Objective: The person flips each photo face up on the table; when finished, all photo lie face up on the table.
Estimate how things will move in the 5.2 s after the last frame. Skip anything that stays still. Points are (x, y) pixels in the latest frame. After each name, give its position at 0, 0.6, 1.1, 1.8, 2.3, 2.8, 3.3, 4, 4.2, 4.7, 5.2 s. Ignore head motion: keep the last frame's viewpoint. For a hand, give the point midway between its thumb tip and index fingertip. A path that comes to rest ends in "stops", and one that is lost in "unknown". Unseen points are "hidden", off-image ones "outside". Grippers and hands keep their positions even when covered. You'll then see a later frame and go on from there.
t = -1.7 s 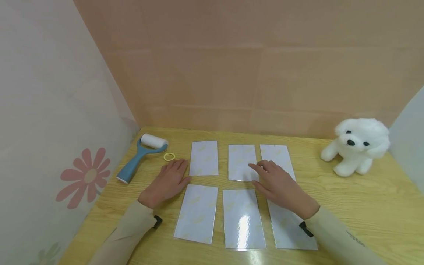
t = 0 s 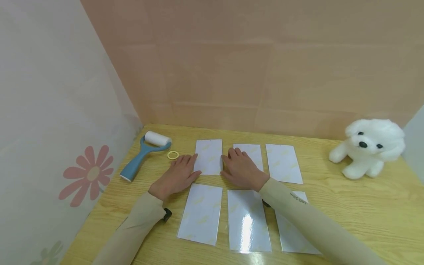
photo of a food bowl: (209, 157) (209, 157) (208, 156) (212, 152) (212, 150) (215, 150) (218, 150) (219, 145) (219, 146) (217, 146) (216, 148)
left hand: (200, 164) (202, 164) (199, 156) (201, 142) (209, 146) (216, 154) (221, 157) (214, 150) (211, 151) (214, 158) (210, 160)
right hand: (225, 167) (225, 168) (225, 169) (223, 165) (221, 160) (221, 155) (227, 154) (233, 145) (234, 145) (237, 146) (236, 152)

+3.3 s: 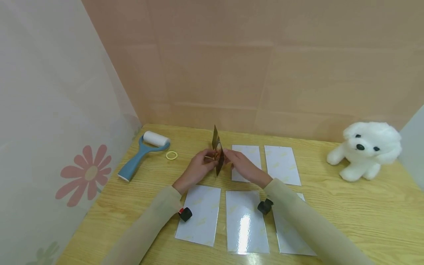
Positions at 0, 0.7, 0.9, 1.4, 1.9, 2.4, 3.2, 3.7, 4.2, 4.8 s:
photo of a food bowl: (217, 151) (218, 146) (218, 146) (216, 147) (215, 149) (213, 152) (210, 156) stops
left hand: (220, 158) (213, 151) (210, 151) (213, 158) (208, 161) (208, 167) (205, 166) stops
right hand: (226, 155) (232, 146) (233, 145) (235, 147) (235, 153) (232, 156) (230, 160) (229, 162) (228, 164) (228, 167)

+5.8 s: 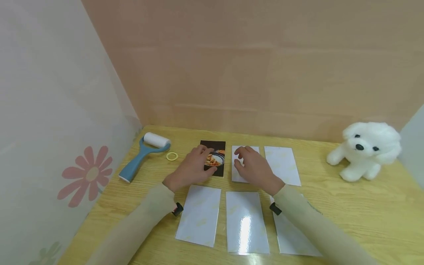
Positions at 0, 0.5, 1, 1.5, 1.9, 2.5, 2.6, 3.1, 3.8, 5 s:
photo of a sunset coast: (246, 163) (246, 163) (246, 163) (246, 163) (246, 163) (247, 164) (247, 164) (247, 163) (250, 158) (254, 154)
left hand: (218, 160) (231, 167) (237, 173) (237, 174) (238, 175) (238, 175) (239, 175) (239, 164) (245, 153) (254, 163)
right hand: (239, 160) (257, 166) (268, 170) (268, 173) (267, 174) (266, 174) (265, 174) (264, 174) (259, 166) (267, 148)

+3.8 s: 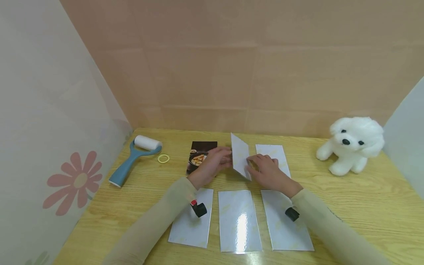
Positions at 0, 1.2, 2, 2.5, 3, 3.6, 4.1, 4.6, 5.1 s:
left hand: (236, 152) (245, 162) (234, 164) (231, 161) (230, 166) (230, 164) (231, 162) (232, 159) (239, 159)
right hand: (250, 165) (257, 146) (257, 152) (258, 157) (259, 162) (256, 163) (255, 163) (257, 161) (268, 157)

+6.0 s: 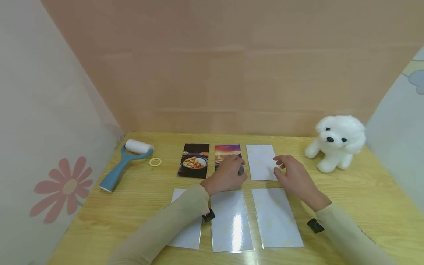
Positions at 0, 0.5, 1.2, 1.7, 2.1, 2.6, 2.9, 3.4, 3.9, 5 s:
photo of a taco plate: (262, 162) (262, 162) (263, 162) (263, 162) (263, 161) (263, 159) (264, 158) (264, 155) (264, 151) (264, 155)
left hand: (249, 170) (256, 170) (259, 167) (259, 163) (256, 157) (260, 157) (267, 161) (268, 162) (260, 157) (252, 154)
right hand: (281, 165) (286, 168) (283, 168) (282, 169) (280, 168) (275, 164) (274, 159) (276, 153) (282, 149) (286, 158)

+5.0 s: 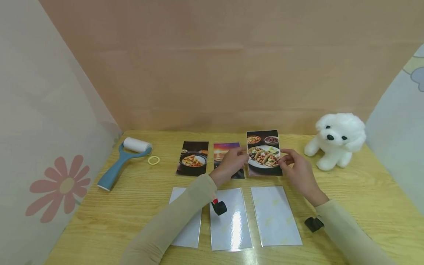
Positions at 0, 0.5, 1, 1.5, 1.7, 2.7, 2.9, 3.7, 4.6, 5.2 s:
photo of a taco plate: (264, 153) (263, 158) (263, 160) stops
left hand: (252, 153) (253, 155) (256, 162) (254, 164) (254, 164) (254, 165) (254, 164) (246, 167) (209, 190) (193, 198)
right hand: (286, 157) (285, 162) (284, 162) (283, 160) (283, 161) (282, 162) (283, 162) (283, 163) (268, 184) (249, 198)

